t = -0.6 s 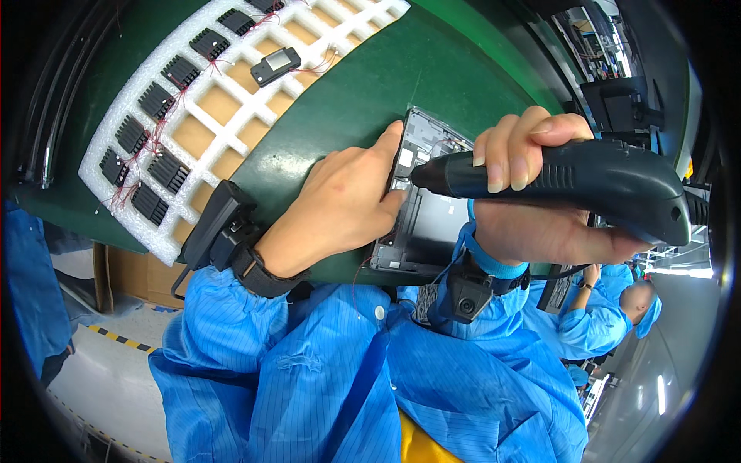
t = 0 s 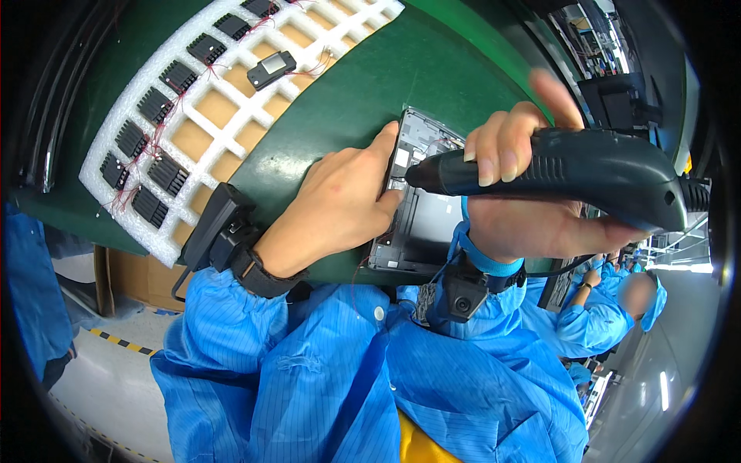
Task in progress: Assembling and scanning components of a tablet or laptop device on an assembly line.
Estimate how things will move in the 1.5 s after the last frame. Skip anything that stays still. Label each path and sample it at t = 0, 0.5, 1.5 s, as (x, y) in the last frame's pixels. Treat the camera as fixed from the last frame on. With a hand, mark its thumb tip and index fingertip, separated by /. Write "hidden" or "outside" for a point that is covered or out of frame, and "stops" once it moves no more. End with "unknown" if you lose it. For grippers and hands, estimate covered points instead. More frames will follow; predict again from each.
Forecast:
black electric screwdriver: (553, 171) (598, 214) (558, 213)
left hand: (387, 192)/(386, 125) (385, 192)/(387, 123) (368, 191)/(326, 191)
right hand: (641, 249)/(547, 104) (650, 284)/(633, 147) (530, 222)/(526, 223)

